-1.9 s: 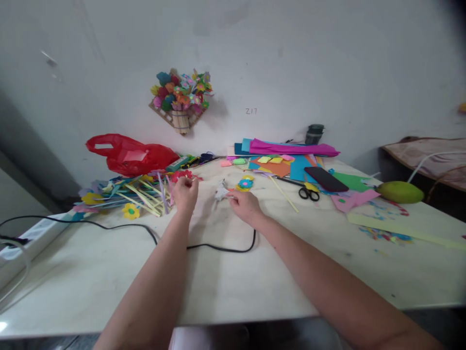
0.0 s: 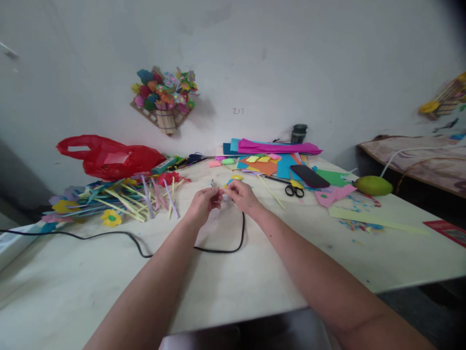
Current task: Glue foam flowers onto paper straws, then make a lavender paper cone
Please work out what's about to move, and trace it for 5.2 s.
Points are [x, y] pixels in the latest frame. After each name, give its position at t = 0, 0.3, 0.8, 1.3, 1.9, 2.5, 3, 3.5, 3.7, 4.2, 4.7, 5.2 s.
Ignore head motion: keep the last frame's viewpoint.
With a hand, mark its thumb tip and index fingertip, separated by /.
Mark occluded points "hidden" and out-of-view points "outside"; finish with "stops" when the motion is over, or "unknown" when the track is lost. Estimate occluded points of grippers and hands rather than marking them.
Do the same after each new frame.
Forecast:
pale yellow paper straw: [271, 192] [271, 192] [271, 192] [271, 192] [271, 195] [227, 196] [217, 207] [211, 197] [203, 192] [207, 223] [209, 233] [211, 235]
left hand: [219, 189]/[223, 193] [214, 187]/[212, 193] [220, 191]/[214, 197] [218, 188]/[218, 198] [219, 190]/[218, 198] [211, 184]/[212, 189] [207, 185]/[207, 187] [196, 180]/[197, 182] [182, 179]/[184, 180] [213, 189]/[216, 189] [227, 198]/[226, 200] [230, 201]/[231, 201]
right hand: [224, 190]/[230, 193] [246, 173]/[247, 178] [260, 174]/[260, 181] [272, 192]/[272, 188] [271, 195]/[271, 192] [233, 202]/[232, 196] [217, 197]/[217, 205] [212, 204]/[220, 208] [227, 203]/[234, 205] [258, 186]/[259, 179] [232, 190]/[230, 195] [227, 189]/[228, 195]

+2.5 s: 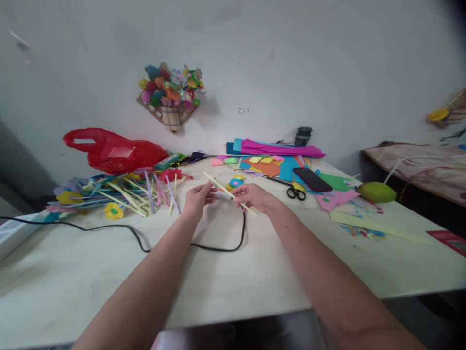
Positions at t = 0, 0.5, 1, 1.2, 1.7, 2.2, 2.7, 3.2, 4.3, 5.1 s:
pale yellow paper straw: [230, 194] [220, 205] [214, 195] [206, 190] [209, 221] [212, 230] [214, 233] [216, 238] [224, 237] [214, 233]
left hand: [213, 182]/[214, 187] [209, 183]/[210, 185] [199, 177]/[199, 179] [185, 175]/[187, 177] [215, 187]/[218, 188] [229, 197]/[227, 199] [232, 200]/[232, 200] [234, 198]/[233, 202] [231, 194]/[232, 197] [226, 194]/[226, 198]
right hand: [234, 202]/[233, 195] [219, 195]/[218, 203] [213, 202]/[221, 206] [228, 202]/[235, 204] [260, 187]/[261, 180] [234, 190]/[232, 194] [229, 188]/[230, 194] [229, 191]/[231, 195] [230, 188]/[227, 190] [231, 191]/[225, 186]

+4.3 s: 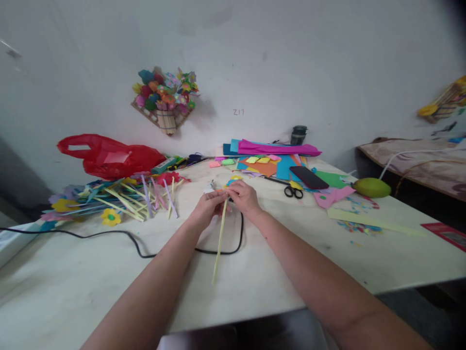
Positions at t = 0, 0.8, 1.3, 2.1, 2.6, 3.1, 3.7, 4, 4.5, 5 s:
white hot glue gun: [218, 195] [218, 195] [218, 195] [218, 195] [210, 195] [223, 183] [232, 186] [239, 184] stops
pale yellow paper straw: [220, 239] [210, 235] [211, 237] [203, 226] [190, 221] [189, 220] [190, 228] [194, 230] stops
left hand: [228, 196]/[230, 199] [224, 195]/[224, 200] [225, 197]/[225, 199] [213, 188]/[213, 191] [195, 185]/[195, 186] [195, 185]/[196, 187] [206, 190]/[204, 195] [211, 195]/[208, 200] stops
right hand: [228, 189]/[225, 192] [229, 192]/[223, 187] [228, 193]/[222, 192] [226, 192]/[222, 186] [220, 203]/[216, 191] [224, 191]/[226, 189] [231, 191]/[235, 193] [236, 187]/[238, 191] [235, 189]/[238, 195] [236, 188]/[238, 197]

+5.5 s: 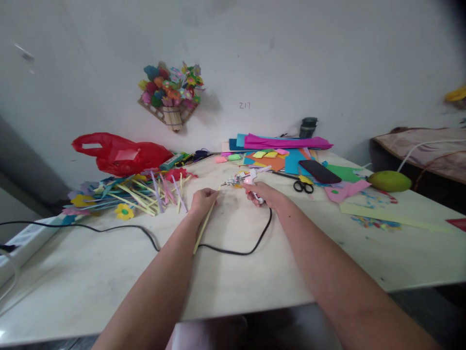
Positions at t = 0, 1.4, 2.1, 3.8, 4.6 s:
white hot glue gun: [248, 181] [239, 178] [216, 189] [225, 193] [225, 193]
pale yellow paper straw: [205, 224] [200, 215] [201, 210] [213, 217] [213, 216]
left hand: [219, 193]/[218, 198] [207, 182]/[206, 187] [201, 177]/[201, 180] [221, 182]/[219, 187] [221, 182]/[219, 188]
right hand: [241, 183]/[248, 193] [237, 187]/[238, 185] [226, 195]/[219, 188] [249, 177]/[247, 175] [256, 160]/[254, 156]

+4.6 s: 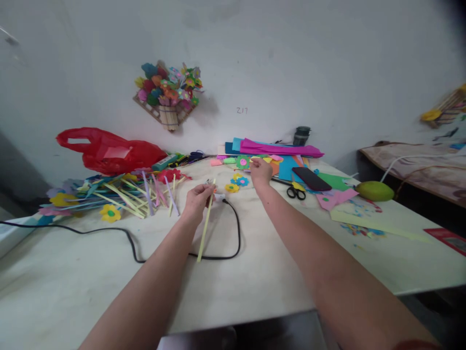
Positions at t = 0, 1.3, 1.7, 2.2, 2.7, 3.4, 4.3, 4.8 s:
green foam flower with pink center: [243, 163] [225, 186] [231, 179] [228, 180] [226, 183] stops
left hand: [217, 186]/[214, 191] [218, 187]/[215, 191] [224, 189]/[221, 192] [227, 192]/[224, 195] [226, 192]/[224, 195] [226, 190]/[223, 191] stops
right hand: [252, 165]/[249, 161] [229, 188]/[224, 189] [234, 182]/[232, 185] [232, 185]/[229, 186] [230, 186]/[227, 188] [231, 188]/[226, 177] [229, 188]/[222, 182] [228, 189]/[222, 183]

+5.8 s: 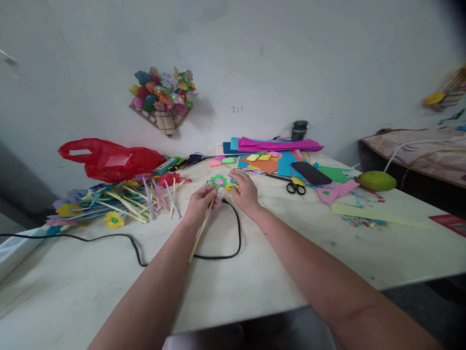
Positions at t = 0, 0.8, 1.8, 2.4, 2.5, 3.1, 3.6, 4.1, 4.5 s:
right hand: [235, 187]/[226, 175] [234, 185]/[227, 179] [224, 185]/[228, 193] [226, 190]/[219, 182] [226, 191]/[219, 183] [224, 193]/[221, 193] [224, 192]/[220, 193] [225, 191]/[223, 196] [225, 192]/[227, 199]

